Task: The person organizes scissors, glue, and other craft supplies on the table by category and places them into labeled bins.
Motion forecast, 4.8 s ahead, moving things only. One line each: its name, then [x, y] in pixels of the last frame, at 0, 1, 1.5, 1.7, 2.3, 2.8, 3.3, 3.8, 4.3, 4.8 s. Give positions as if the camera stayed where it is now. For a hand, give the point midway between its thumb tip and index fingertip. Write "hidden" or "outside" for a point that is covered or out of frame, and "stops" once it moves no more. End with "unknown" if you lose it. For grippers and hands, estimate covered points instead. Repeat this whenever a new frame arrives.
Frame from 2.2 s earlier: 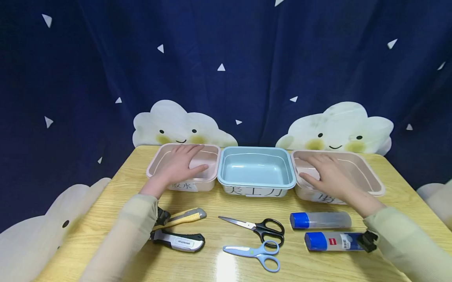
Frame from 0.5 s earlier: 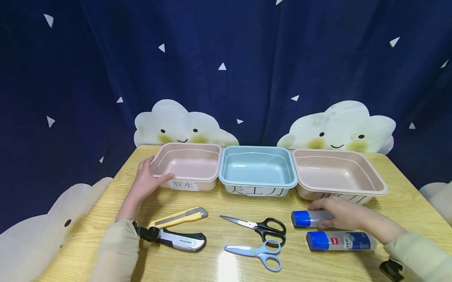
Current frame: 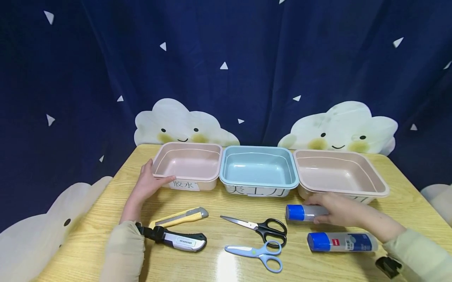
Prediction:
plain clear glue bottle with blue cap: [314, 213] [278, 193] [260, 176] [255, 173] [238, 167] [223, 162] [207, 162] [193, 160] [185, 165] [189, 172]
right hand: [309, 214] [274, 192] [258, 175] [252, 173] [236, 166] [221, 161] [205, 160] [192, 158] [185, 164] [189, 172]

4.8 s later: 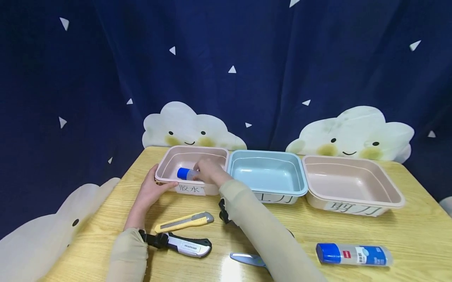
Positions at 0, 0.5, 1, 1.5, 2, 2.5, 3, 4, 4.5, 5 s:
labeled glue bottle with blue cap: [354, 255] [354, 255] [354, 255] [354, 255] [354, 255] [354, 255] [354, 255] [354, 255] [354, 255] [362, 261]
right hand: [195, 175] [199, 175] [210, 167] [211, 171] [225, 173] [246, 181] [277, 193] [317, 230] [343, 249] [344, 256]

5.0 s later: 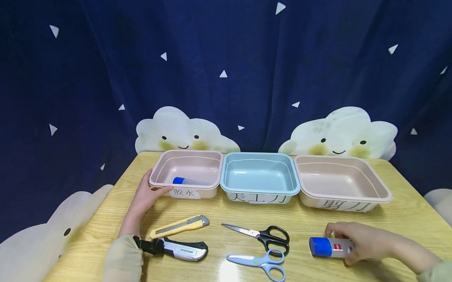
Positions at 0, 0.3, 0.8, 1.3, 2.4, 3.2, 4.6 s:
labeled glue bottle with blue cap: [344, 248] [338, 243] [320, 227] [291, 204] [241, 178] [210, 170] [191, 167]
right hand: [336, 251] [330, 245] [313, 229] [287, 205] [238, 179] [209, 169] [190, 167]

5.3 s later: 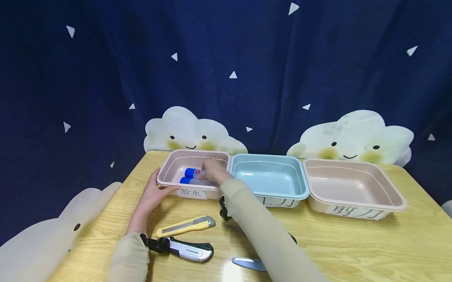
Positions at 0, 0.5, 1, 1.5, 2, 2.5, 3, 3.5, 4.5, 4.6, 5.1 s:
yellow utility knife: [186, 226] [186, 226] [186, 226] [186, 226] [186, 226] [186, 226] [188, 226] [201, 215] [243, 182] [247, 180] [261, 174]
right hand: [203, 174] [203, 171] [206, 172] [207, 185] [203, 216] [198, 225] [200, 225] [215, 214] [260, 183] [263, 180] [274, 175]

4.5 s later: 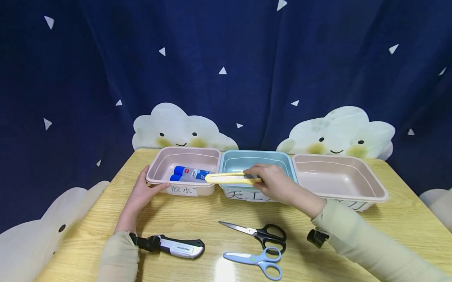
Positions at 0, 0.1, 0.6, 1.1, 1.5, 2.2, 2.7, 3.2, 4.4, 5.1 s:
yellow utility knife: [233, 178] [237, 176] [251, 170] [251, 169] [253, 172] [249, 175] stops
black and silver utility knife: [176, 246] [176, 246] [176, 246] [176, 246] [176, 246] [176, 246] [176, 246] [176, 246] [175, 246] [199, 226]
right hand: [250, 178] [253, 176] [264, 171] [265, 169] [265, 174] [259, 170] [233, 171] [207, 200] [184, 252] [207, 229]

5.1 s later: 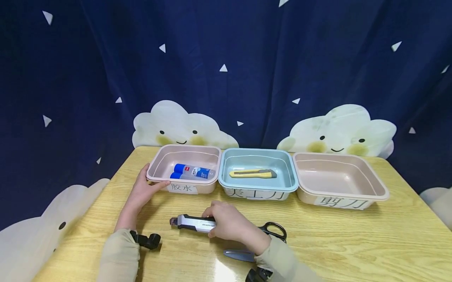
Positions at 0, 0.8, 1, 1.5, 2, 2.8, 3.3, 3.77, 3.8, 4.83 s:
black and silver utility knife: [199, 224] [232, 182] [240, 177] [253, 173] [255, 180] stops
right hand: [208, 227] [243, 186] [252, 179] [265, 174] [266, 179] [267, 178] [285, 174] [316, 177] [318, 177] [364, 182]

